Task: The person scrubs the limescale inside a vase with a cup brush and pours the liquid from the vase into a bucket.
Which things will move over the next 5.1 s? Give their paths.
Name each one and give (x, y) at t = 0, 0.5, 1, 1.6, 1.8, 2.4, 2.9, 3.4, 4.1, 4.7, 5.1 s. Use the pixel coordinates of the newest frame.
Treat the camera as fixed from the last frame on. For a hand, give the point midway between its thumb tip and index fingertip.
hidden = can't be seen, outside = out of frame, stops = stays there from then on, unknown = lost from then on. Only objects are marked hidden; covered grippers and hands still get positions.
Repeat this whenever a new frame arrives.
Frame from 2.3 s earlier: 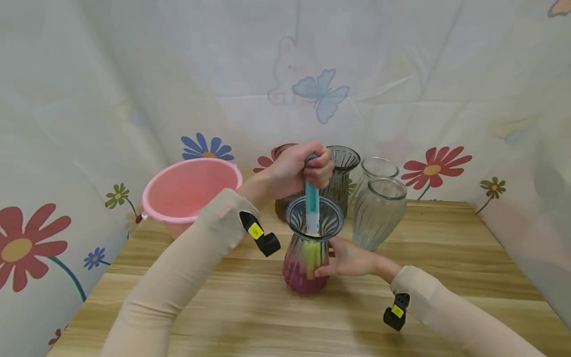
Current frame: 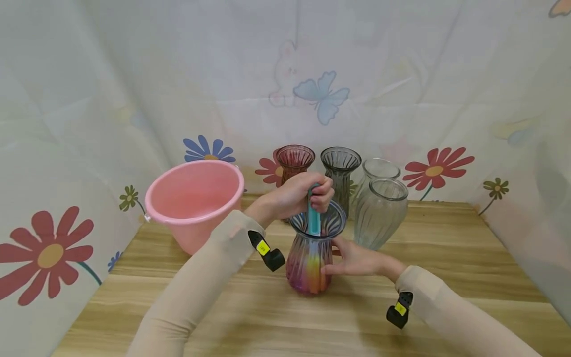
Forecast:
teal-handled yellow sponge cup brush: (314, 238) (313, 229) (313, 209) (315, 239) (316, 240) (315, 229) (314, 214) (317, 240) (316, 234) (317, 217) (318, 240)
left hand: (324, 187) (324, 169) (319, 141) (330, 186) (329, 187) (327, 168) (324, 150) (334, 187) (331, 175) (330, 153) (335, 188)

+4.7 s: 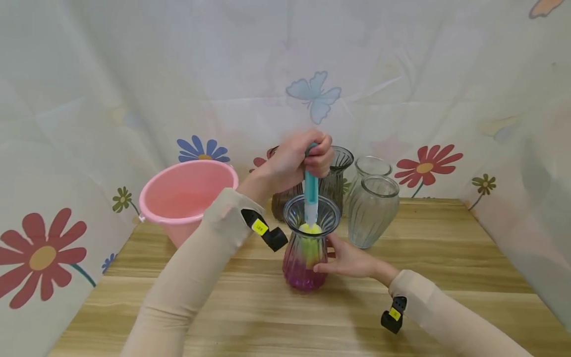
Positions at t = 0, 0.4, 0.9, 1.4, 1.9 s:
teal-handled yellow sponge cup brush: (310, 213) (312, 236) (311, 237) (314, 217) (305, 201)
left hand: (322, 150) (328, 185) (328, 184) (327, 154) (302, 134)

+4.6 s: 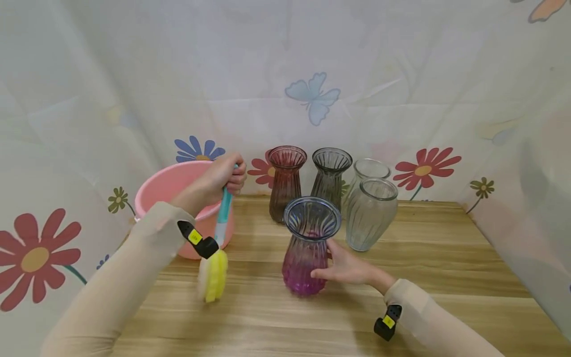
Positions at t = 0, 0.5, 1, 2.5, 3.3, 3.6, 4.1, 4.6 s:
teal-handled yellow sponge cup brush: hidden (230, 248) (242, 245) (229, 262) stops
blue and purple ribbed glass vase: hidden (308, 249) hidden (310, 247) (297, 238) (287, 225) (270, 199) (266, 177)

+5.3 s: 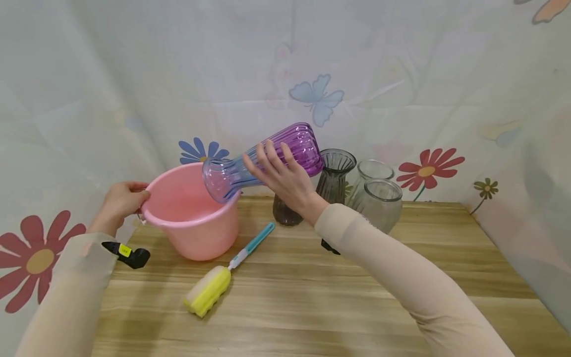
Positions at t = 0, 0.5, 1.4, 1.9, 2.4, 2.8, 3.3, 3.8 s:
blue and purple ribbed glass vase: (264, 164) (276, 173) (299, 205) (309, 235) (325, 244) (357, 253) (401, 257) (429, 236)
left hand: (160, 188) (160, 182) (290, 216) (305, 241) (319, 250) (317, 251) (303, 249) (299, 254)
right hand: (262, 161) (275, 173) (306, 206) (315, 233) (330, 240) (359, 252) (403, 256) (431, 231)

